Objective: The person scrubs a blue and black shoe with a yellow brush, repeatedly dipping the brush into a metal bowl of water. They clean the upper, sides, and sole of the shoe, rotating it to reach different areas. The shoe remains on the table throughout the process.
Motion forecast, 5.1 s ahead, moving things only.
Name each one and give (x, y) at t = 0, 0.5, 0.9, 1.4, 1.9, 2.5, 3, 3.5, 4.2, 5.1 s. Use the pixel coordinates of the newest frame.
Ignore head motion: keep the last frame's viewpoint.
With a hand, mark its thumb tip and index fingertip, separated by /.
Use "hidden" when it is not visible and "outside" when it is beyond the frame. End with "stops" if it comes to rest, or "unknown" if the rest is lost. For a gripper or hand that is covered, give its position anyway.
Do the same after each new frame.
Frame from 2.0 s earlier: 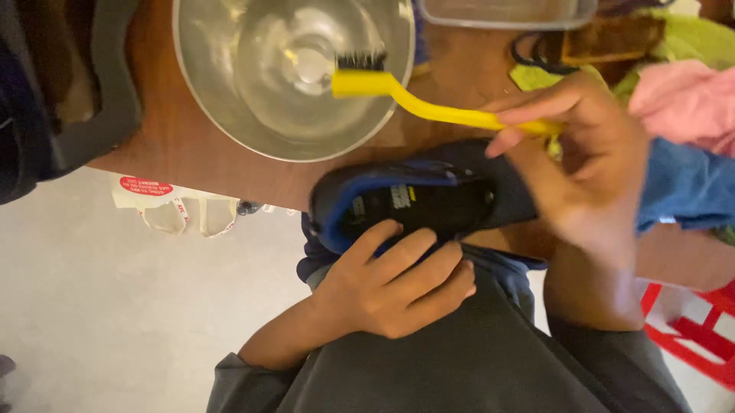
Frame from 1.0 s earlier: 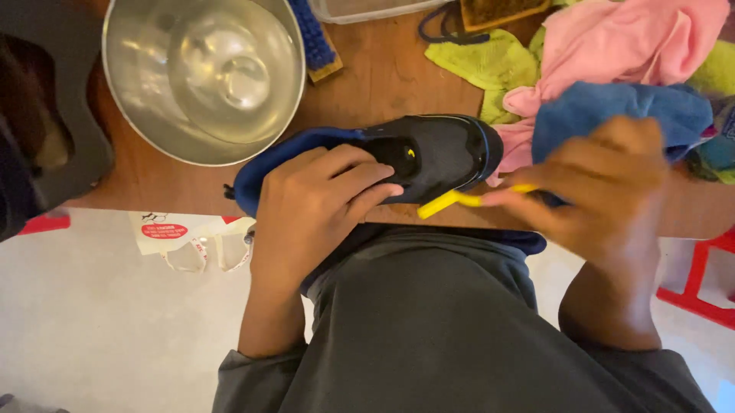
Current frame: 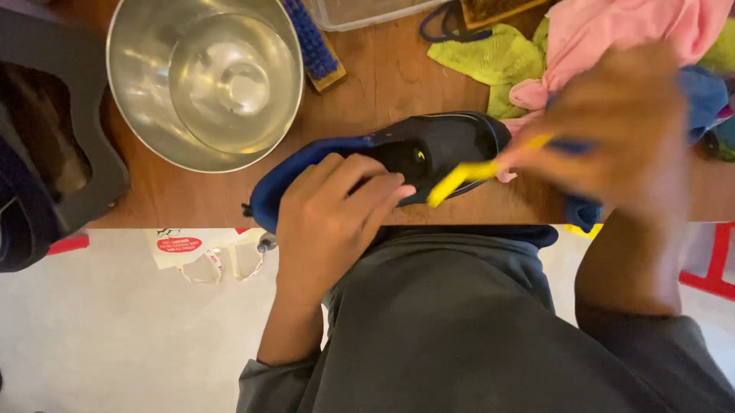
blue and black shoe: (381, 168) (379, 171) (385, 156) (379, 164) (380, 180) (381, 196) (380, 197) (380, 193) (379, 199) (378, 184)
yellow brush: (503, 163) (471, 147) (448, 81) (431, 108) (433, 125) (407, 128) (412, 114) (418, 84) (396, 142) (386, 93)
left hand: (409, 180)/(393, 187) (438, 205)/(400, 138) (437, 182)/(396, 142) (433, 185)/(386, 147) (425, 209)/(393, 190) (426, 230)/(400, 221) (428, 237)/(387, 242) (430, 234)/(385, 243) (431, 235)/(380, 257) (372, 349)/(360, 249)
right hand: (481, 157)/(502, 150) (453, 109)/(474, 118) (418, 72)/(447, 75) (399, 91)/(423, 96) (402, 110)/(432, 116) (373, 104)/(400, 113) (385, 88)/(402, 94) (393, 64)/(432, 73) (367, 108)/(404, 121) (366, 75)/(404, 91)

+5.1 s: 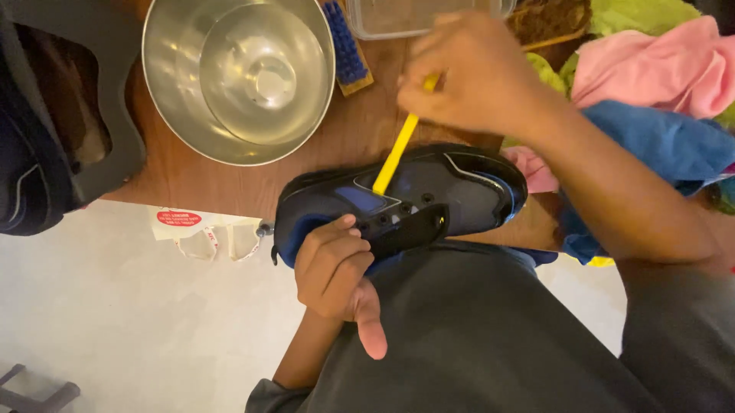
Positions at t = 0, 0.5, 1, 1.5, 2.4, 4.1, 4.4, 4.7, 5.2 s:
blue and black shoe: (400, 202) (401, 188) (401, 184) (402, 194) (409, 190) (378, 191) (379, 190) (380, 193) (376, 206)
yellow brush: (416, 112) (433, 136) (513, 114) (504, 208) (490, 226) (490, 150) (478, 175) (490, 184) (411, 258)
left hand: (379, 361)/(373, 261) (421, 208)/(384, 179) (437, 214)/(421, 194) (443, 216)/(412, 213) (365, 183)/(350, 195) (316, 215)/(317, 185) (308, 215)/(315, 187) (306, 213)/(307, 190) (294, 239)/(307, 209)
right hand: (399, 93)/(434, 113) (415, 104)/(453, 115) (497, 102)/(500, 112) (513, 152)/(525, 198) (515, 188)/(524, 186) (512, 114)/(551, 147) (540, 151)/(557, 143) (526, 156)/(591, 148) (425, 214)/(441, 234)

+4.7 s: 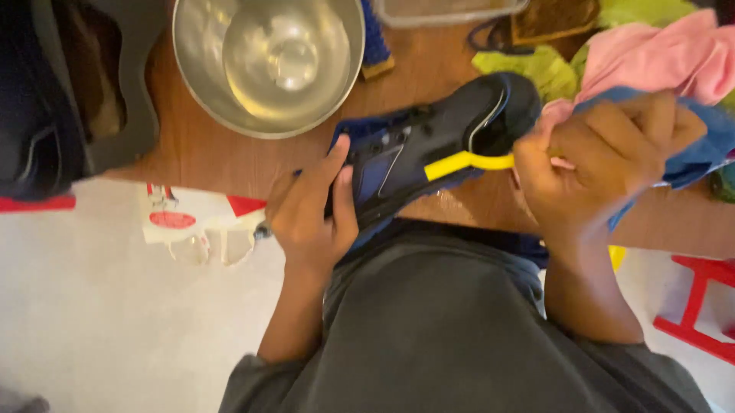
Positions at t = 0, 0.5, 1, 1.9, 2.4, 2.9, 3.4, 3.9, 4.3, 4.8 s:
blue and black shoe: (413, 154) (410, 166) (401, 163) (402, 150) (417, 152) (418, 148) (411, 143) (399, 142) (399, 151) (394, 147)
yellow brush: (511, 161) (439, 227) (486, 166) (528, 141) (484, 194) (487, 176) (410, 217) (434, 188) (409, 208) (402, 180)
left hand: (339, 174)/(339, 151) (327, 198)/(339, 172) (323, 299)/(340, 181) (354, 290)/(348, 182) (361, 198)/(353, 189) (339, 183)/(338, 178) (290, 196)/(318, 173) (280, 227)/(323, 182) (312, 233)/(318, 182) (361, 224)/(289, 180)
right hand: (548, 130)/(612, 119) (455, 181)/(469, 202) (506, 139)/(512, 171) (566, 105)/(571, 118) (542, 143)/(552, 171) (506, 141)/(520, 174) (416, 179)/(441, 210) (447, 138)/(475, 183) (412, 151)/(449, 192) (395, 139)/(435, 182)

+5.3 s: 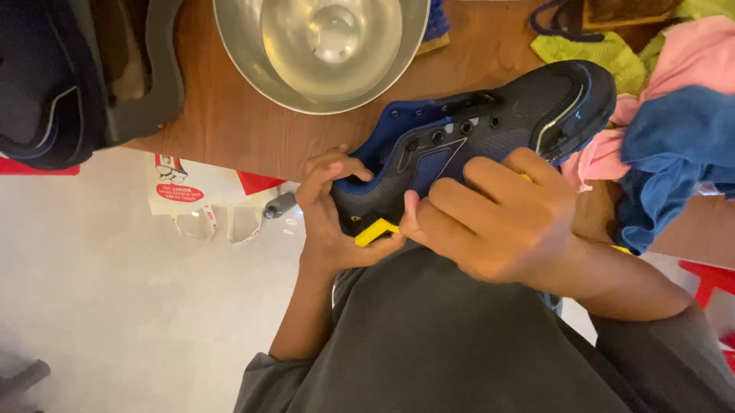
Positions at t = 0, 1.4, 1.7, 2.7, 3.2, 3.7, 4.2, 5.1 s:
blue and black shoe: (469, 145) (495, 137) (505, 151) (446, 120) (429, 114) (426, 119) (426, 125) (449, 145)
yellow brush: (436, 213) (538, 183) (599, 179) (371, 41) (402, 44) (423, 54) (437, 39) (435, 32)
left hand: (407, 222)/(342, 170) (411, 172)/(404, 155) (466, 207)/(434, 187) (376, 152)/(365, 109) (344, 144)/(367, 111) (349, 154)/(343, 128) (352, 157)/(343, 134) (432, 213)/(372, 151)
right hand: (421, 174)/(440, 196) (576, 114)/(607, 177) (660, 94)/(663, 167) (394, 44)/(398, 31) (397, 48)/(403, 45) (438, 44)/(441, 51) (460, 24)/(455, 35) (447, 34)/(467, 41)

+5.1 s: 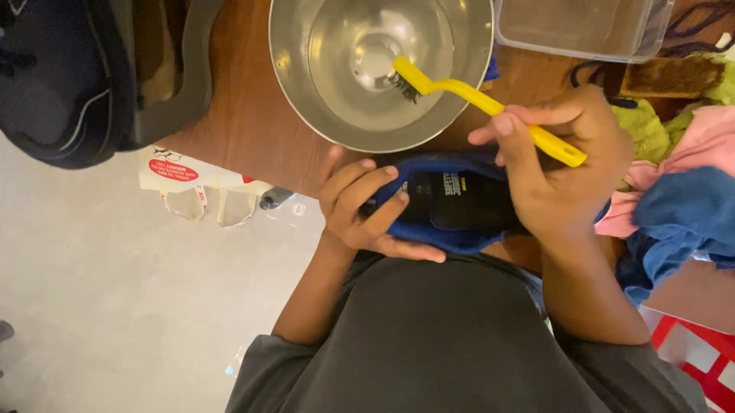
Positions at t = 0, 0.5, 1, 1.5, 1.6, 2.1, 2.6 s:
blue and black shoe: (477, 202) (481, 203) (505, 209) (505, 205) (511, 204) (498, 202) (522, 202)
yellow brush: (488, 107) (597, 212) (610, 222) (572, 213) (625, 211) (572, 228) (558, 227)
left hand: (449, 262)/(402, 197) (465, 260)/(400, 228) (479, 244)/(447, 221) (471, 233)/(458, 231) (467, 239)/(459, 236) (451, 247)/(451, 238) (449, 206)/(472, 201)
right hand: (501, 113)/(518, 120) (659, 234)/(643, 203) (640, 236)/(652, 229) (600, 217)/(587, 213) (633, 212)/(625, 214) (576, 231)/(589, 227) (571, 229)/(581, 231)

